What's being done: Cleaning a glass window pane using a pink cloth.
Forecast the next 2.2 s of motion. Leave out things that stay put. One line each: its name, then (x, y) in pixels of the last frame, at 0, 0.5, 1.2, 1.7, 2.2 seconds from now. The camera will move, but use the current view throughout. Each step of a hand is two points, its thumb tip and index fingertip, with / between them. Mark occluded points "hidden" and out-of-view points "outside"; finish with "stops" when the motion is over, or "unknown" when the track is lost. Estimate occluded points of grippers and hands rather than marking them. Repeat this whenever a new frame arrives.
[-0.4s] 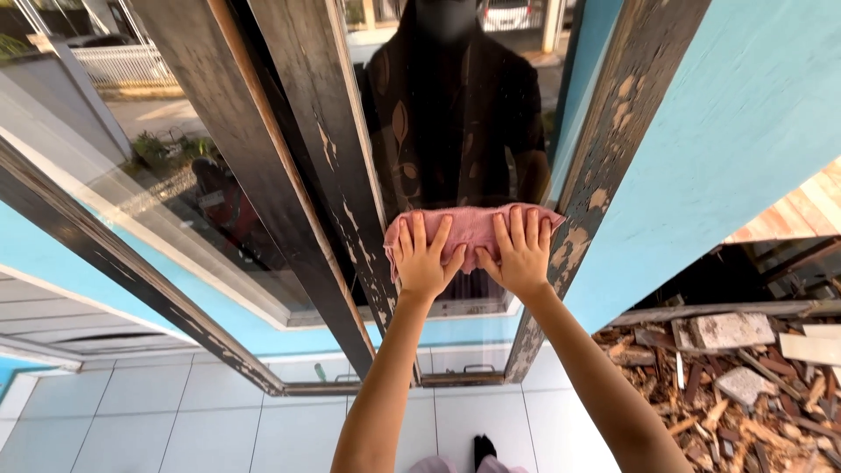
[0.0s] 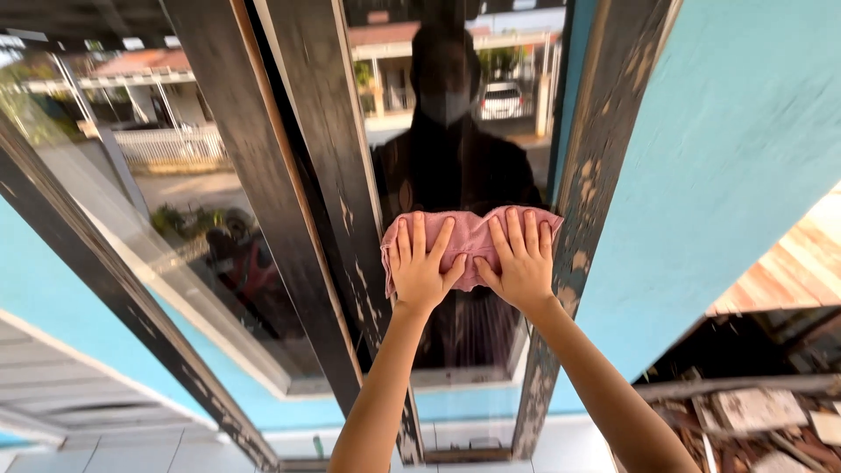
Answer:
pink cloth: (470, 246) (470, 122) outside outside outside
left hand: (462, 252)/(449, 220) (461, 125)/(443, 67) outside outside outside
right hand: (477, 257)/(494, 218) (475, 136)/(508, 69) outside outside outside

